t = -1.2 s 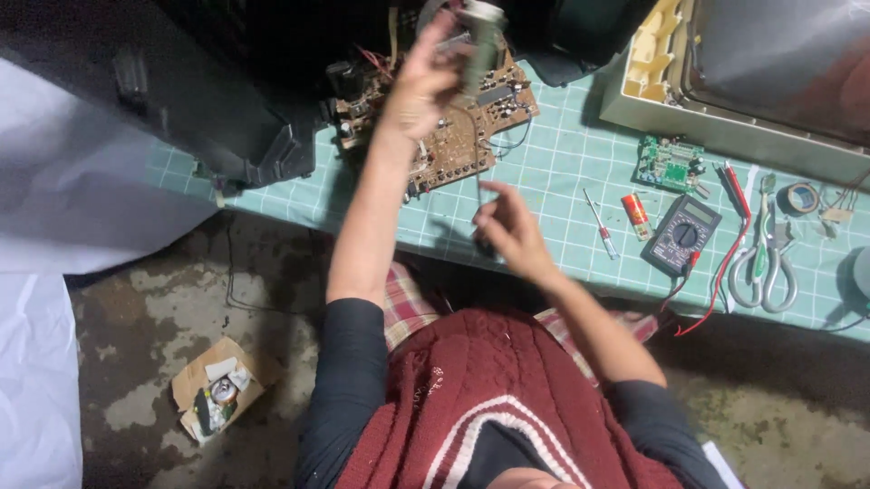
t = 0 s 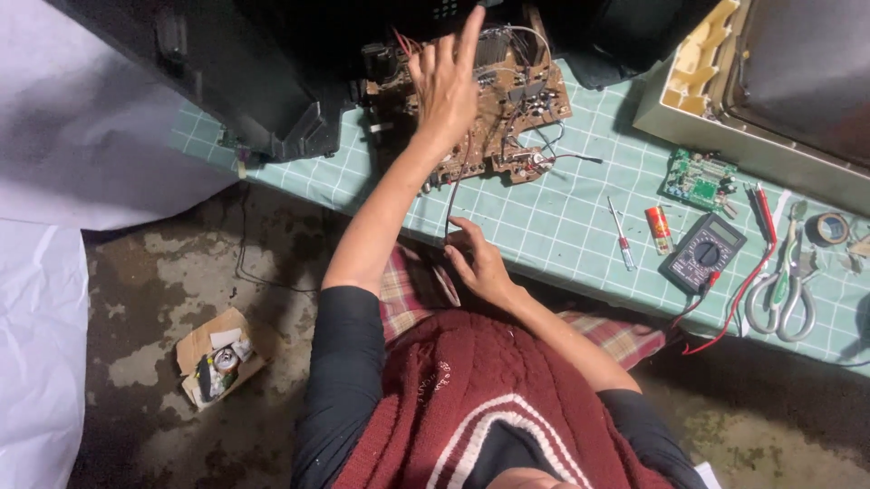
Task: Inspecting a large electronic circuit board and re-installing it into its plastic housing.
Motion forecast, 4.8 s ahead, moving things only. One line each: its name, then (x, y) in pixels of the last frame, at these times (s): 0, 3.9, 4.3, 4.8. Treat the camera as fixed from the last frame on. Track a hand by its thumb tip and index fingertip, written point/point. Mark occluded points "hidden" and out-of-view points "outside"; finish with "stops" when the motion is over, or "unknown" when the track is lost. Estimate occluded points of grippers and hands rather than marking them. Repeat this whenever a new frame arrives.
large brown circuit board: (469, 111) (469, 111) (449, 125) (449, 128)
left hand: (465, 76)/(473, 8) outside (371, 118)/(340, 94) (390, 105)/(335, 63)
right hand: (449, 251)/(453, 218) (530, 179)/(554, 161) (555, 115)/(570, 94) (518, 66)/(535, 17)

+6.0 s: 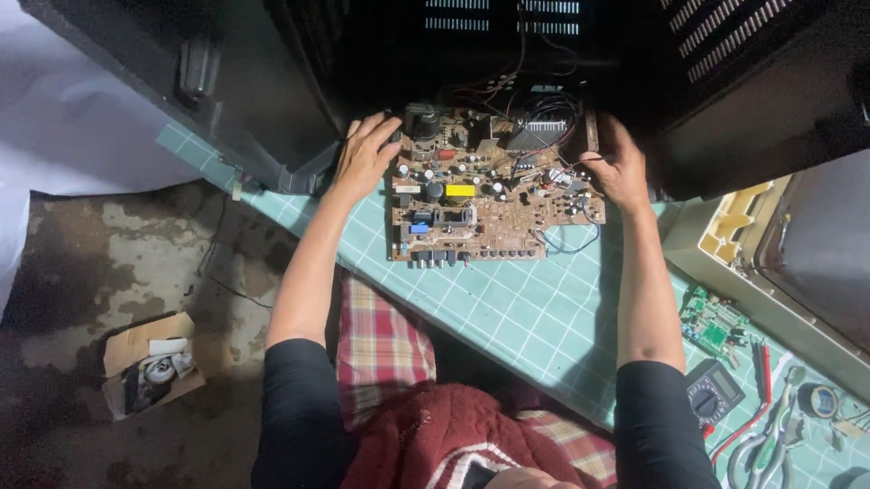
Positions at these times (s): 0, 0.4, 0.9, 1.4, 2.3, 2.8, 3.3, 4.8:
large brown circuit board: (492, 186) (493, 186) (493, 184) (486, 173) (486, 167) (485, 174) (485, 171) (491, 164)
left hand: (400, 145)/(400, 119) (399, 142)/(402, 117) (400, 139)/(401, 111) (407, 103)/(407, 85) (396, 90)/(399, 81) (405, 97)/(401, 86) (407, 95)/(400, 86) (409, 95)/(387, 83)
right hand: (577, 153)/(604, 114) (569, 155)/(602, 110) (568, 143)/(600, 102) (553, 135)/(583, 102) (550, 123)/(595, 86) (549, 129)/(586, 86) (550, 131)/(588, 80) (563, 117)/(617, 75)

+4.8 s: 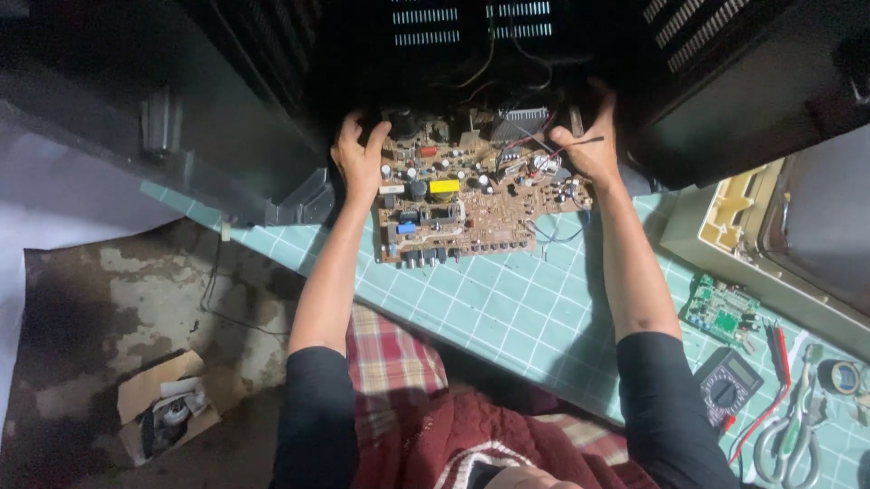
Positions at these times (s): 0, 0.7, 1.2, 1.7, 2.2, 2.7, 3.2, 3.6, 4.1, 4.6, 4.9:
large brown circuit board: (480, 182) (486, 163) (496, 170) (483, 168) (471, 168) (467, 164) (465, 165) (467, 165) (481, 166) (491, 186) (491, 186)
black plastic TV housing: (459, 68) (459, 68) (459, 68) (459, 68) (459, 68) (459, 68) (459, 68) (459, 68) (459, 68) (459, 68) (351, 135)
left hand: (387, 126)/(363, 115) (381, 148)/(381, 126) (392, 164)/(400, 142) (379, 165)/(387, 147) (370, 169)/(375, 150) (367, 164)/(373, 145) (367, 164)/(374, 144) (365, 163)/(374, 143) (377, 164)/(386, 143) (284, 198)/(227, 181) (240, 172)/(259, 170)
right hand: (546, 131)/(596, 81) (588, 135)/(589, 117) (595, 141)/(589, 130) (588, 143)/(593, 130) (570, 124)/(580, 113) (568, 118)/(576, 102) (570, 120)/(570, 105) (566, 124)/(565, 105) (597, 155)/(598, 138) (772, 176)/(760, 180) (753, 145)/(733, 160)

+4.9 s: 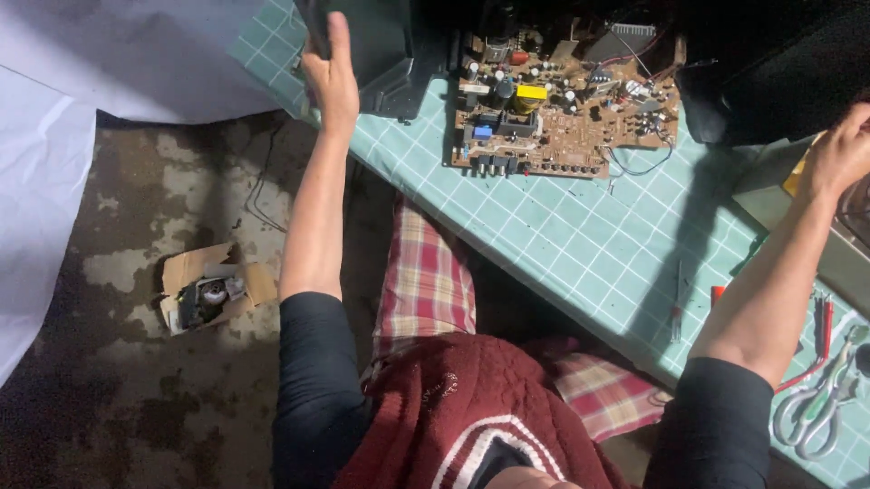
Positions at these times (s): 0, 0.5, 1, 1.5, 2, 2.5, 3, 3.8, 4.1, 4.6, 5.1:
large brown circuit board: (564, 101) (564, 101) (564, 101) (564, 101) (564, 101) (561, 133) (557, 128) (554, 127) (557, 126) (563, 122) (563, 122)
black plastic TV housing: (442, 20) (468, 5) outside outside (444, 15) (444, 15) outside (528, 3) stops
left hand: (338, 24)/(350, 35) (342, 75)/(355, 83) (353, 128)/(350, 123) (359, 140)/(353, 144) (470, 180)/(458, 157) (463, 103)/(453, 83) (460, 104)/(453, 86) (465, 101)/(461, 84) (466, 101)/(460, 83) (479, 101)/(485, 87) (584, 101)/(621, 92)
right hand: outside/(839, 121) outside (866, 64)/outside (803, 138)/(820, 116) (643, 205)/(638, 202) (606, 190)/(592, 193) (602, 184)/(591, 192) (603, 186)/(592, 191) (607, 186)/(595, 191) (640, 205)/(634, 207) (625, 209)/(624, 208)

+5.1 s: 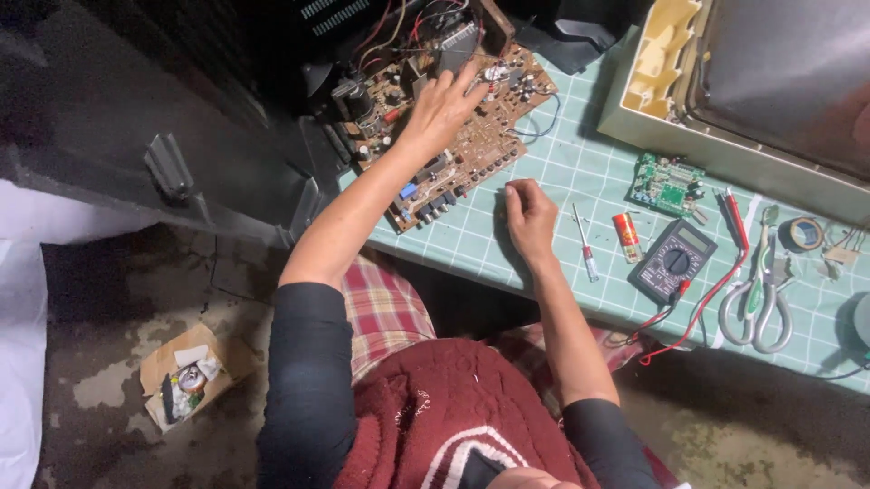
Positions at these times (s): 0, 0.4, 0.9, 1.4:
small wired socket circuit board: (496, 75) (504, 63) outside (357, 3)
left hand: (448, 101)/(476, 83) (470, 91)/(482, 86) outside (329, 0)/outside

